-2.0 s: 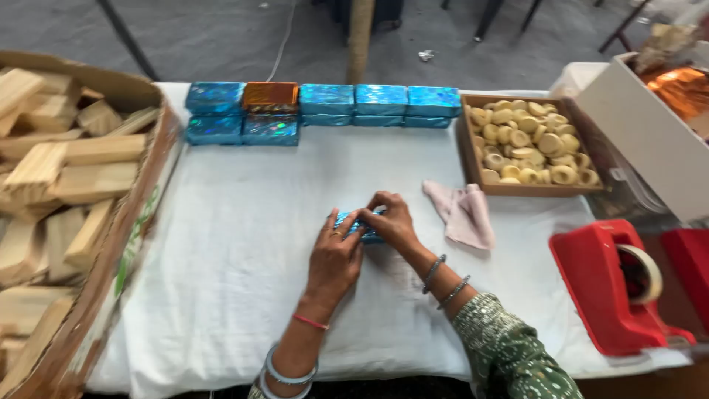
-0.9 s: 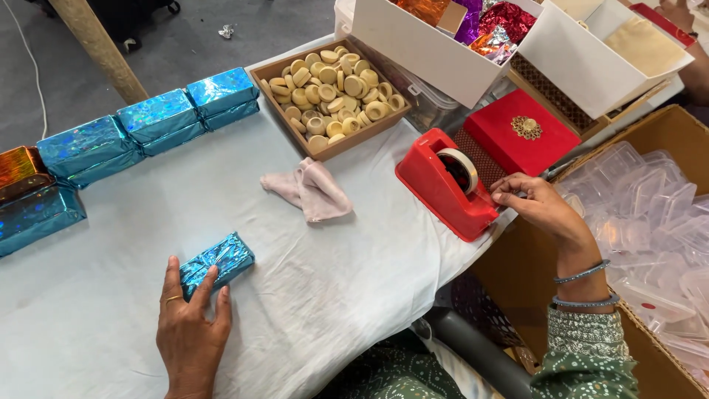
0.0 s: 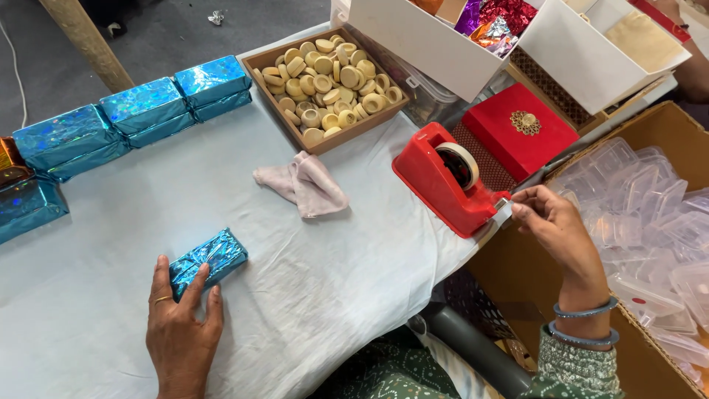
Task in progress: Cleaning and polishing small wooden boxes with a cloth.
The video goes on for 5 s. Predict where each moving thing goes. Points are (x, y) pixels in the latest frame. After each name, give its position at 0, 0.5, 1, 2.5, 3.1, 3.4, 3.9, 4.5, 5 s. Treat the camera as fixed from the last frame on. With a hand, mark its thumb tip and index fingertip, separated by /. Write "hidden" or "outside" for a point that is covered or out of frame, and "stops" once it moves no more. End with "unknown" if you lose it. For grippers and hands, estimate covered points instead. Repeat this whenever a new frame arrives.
blue foil-wrapped box: (208, 262) (207, 261) (207, 244) (197, 257) (203, 251) (200, 252) (187, 243) (196, 242) (196, 244)
left hand: (216, 291)/(205, 267) (215, 290)/(204, 265) (219, 269)/(206, 247) (210, 276)/(198, 255) (210, 279)/(198, 258) (153, 270)/(144, 264) (122, 272)/(140, 263) (194, 267)/(150, 244) (132, 264)/(135, 240)
right hand: (515, 205)/(512, 202) (506, 208)/(514, 201) (512, 226)/(521, 201) (187, 244)/(185, 234) (206, 237)/(230, 206) (223, 216)/(238, 214) (225, 236)/(220, 207) (222, 244)/(201, 201) (226, 249)/(201, 206)

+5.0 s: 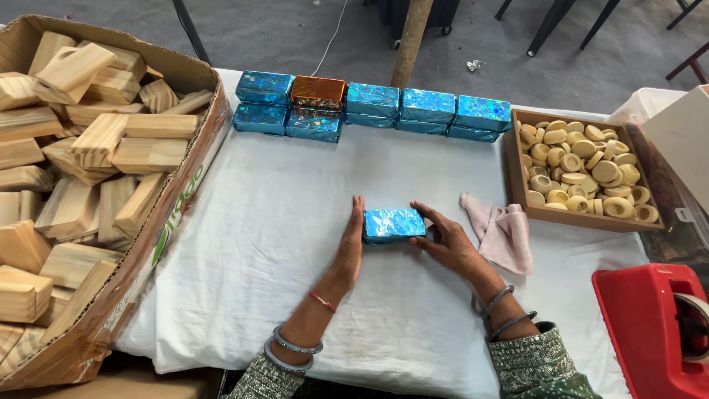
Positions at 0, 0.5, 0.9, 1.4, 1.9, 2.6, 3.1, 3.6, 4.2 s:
blue foil-wrapped box: (393, 225) (395, 225) (391, 223) (386, 222) (398, 220) (392, 220) (378, 220) (380, 219) (366, 131)
left hand: (356, 211)/(357, 196) (336, 206)/(348, 192) (370, 218)/(363, 202) (365, 218)/(357, 197) (339, 210)/(340, 190) (364, 216)/(355, 201) (360, 212)/(364, 207) (361, 210)/(357, 198) (338, 184)/(339, 176)
right hand: (410, 242)/(414, 201) (413, 244)/(417, 202) (409, 244)/(414, 202) (418, 227)/(405, 217) (424, 224)/(418, 207) (415, 225)/(408, 213) (396, 245)/(408, 191) (392, 244)/(393, 200) (373, 149)/(383, 119)

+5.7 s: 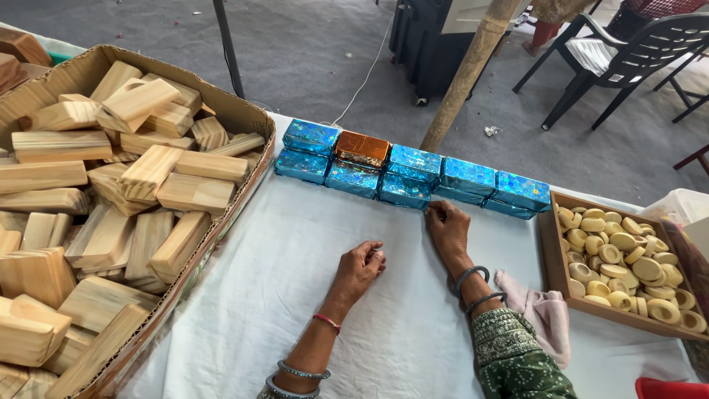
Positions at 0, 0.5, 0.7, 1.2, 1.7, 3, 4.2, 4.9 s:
pale pink cloth: (541, 316) (541, 316) (541, 316) (527, 311) (470, 276) (448, 279) (455, 290) (443, 287)
small wooden box with swivel lid: (138, 103) (138, 103) (138, 103) (138, 103) (138, 103) (138, 103) (150, 94) (227, 70)
left hand: (380, 252)/(383, 244) (381, 251)/(383, 245) (382, 253)/(382, 244) (385, 260)/(385, 249) (381, 262)/(382, 250) (113, 210)/(89, 201) (167, 119)/(120, 73) (227, 82)/(203, 75)
right hand: (429, 208)/(431, 204) (426, 209)/(432, 208) (444, 245)/(449, 237) (502, 319)/(525, 296) (476, 273)/(464, 262) (451, 284)/(450, 268) (461, 289)/(458, 275) (450, 284)/(445, 269)

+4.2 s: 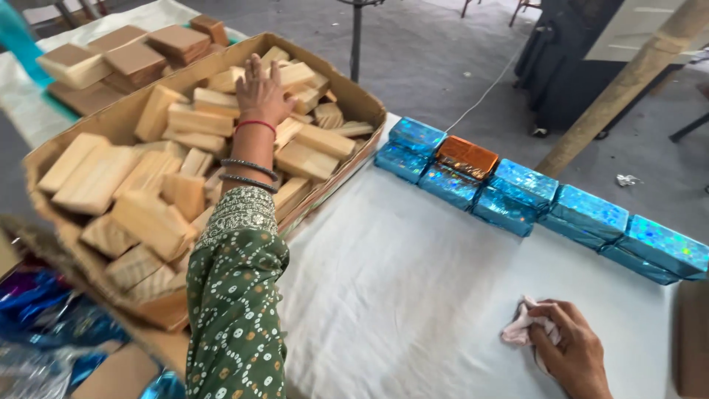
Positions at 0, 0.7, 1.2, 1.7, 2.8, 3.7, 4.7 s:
pale pink cloth: (530, 326) (518, 320) (600, 309) (501, 328) (512, 373) (628, 355) (538, 357)
small wooden box with swivel lid: (288, 76) (354, 63) (512, 316) (527, 323) (500, 322) (511, 336) (511, 333)
left hand: (295, 99)/(272, 57) (352, 73)/(334, 64) (495, 326)/(495, 286) (488, 318)/(489, 259) (511, 313)/(504, 277) (502, 302)/(523, 321) (511, 319)/(525, 301)
right hand: (537, 326)/(536, 310) (524, 316)/(523, 299) (604, 298)/(615, 293) (483, 312)/(489, 302) (479, 367)/(516, 326) (608, 345)/(635, 331) (528, 353)/(526, 331)

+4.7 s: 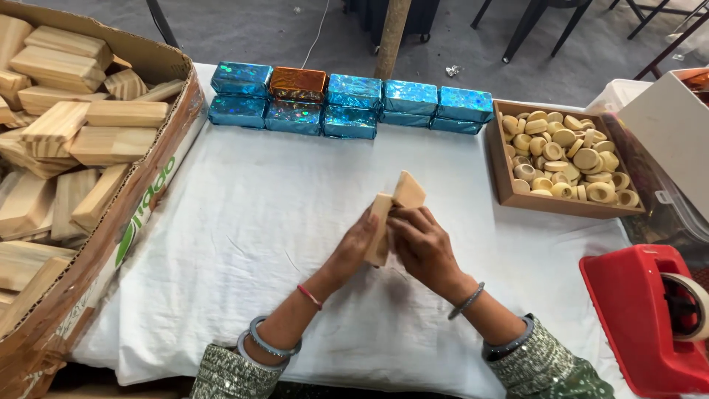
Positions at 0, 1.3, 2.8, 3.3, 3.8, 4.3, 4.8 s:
pale pink cloth: (397, 233) (377, 237) (386, 273) (406, 218) (417, 225) (382, 253) (391, 228)
small wooden box with swivel lid: (380, 227) (372, 224) (377, 217) (371, 227) (398, 205) (329, 194) (391, 215)
left hand: (374, 215)/(384, 197) (360, 207)/(382, 208) (371, 212)/(372, 183) (360, 209)/(378, 225) (395, 253)/(361, 173) (314, 186)/(328, 178) (375, 198)/(401, 208)
right hand: (395, 236)/(387, 219) (377, 251)/(369, 238) (383, 252)/(373, 240) (398, 234)/(400, 191) (411, 225)/(416, 199) (381, 263)/(379, 237) (395, 241)/(394, 221)

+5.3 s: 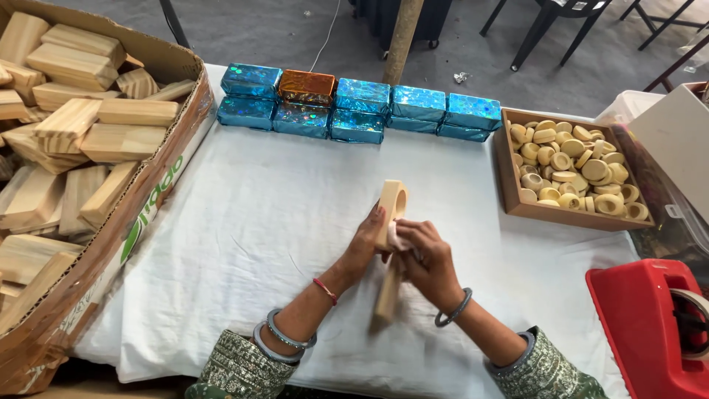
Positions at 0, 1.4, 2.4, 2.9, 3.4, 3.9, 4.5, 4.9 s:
pale pink cloth: (399, 237) (401, 231) (395, 238) (405, 269) (405, 284) (416, 245) (414, 244) (430, 245)
left hand: (378, 207)/(396, 204) (378, 205)/(402, 216) (379, 208)/(399, 205) (384, 209)/(406, 218) (389, 213)/(395, 191) (388, 212)/(409, 220) (395, 216)/(407, 216) (388, 216)/(404, 207)
right hand: (398, 251)/(391, 229) (396, 245)/(381, 233) (395, 250)/(396, 224) (401, 259)/(389, 242) (402, 250)/(389, 240) (424, 227)/(419, 213) (416, 233)/(416, 211) (425, 221)/(411, 210)

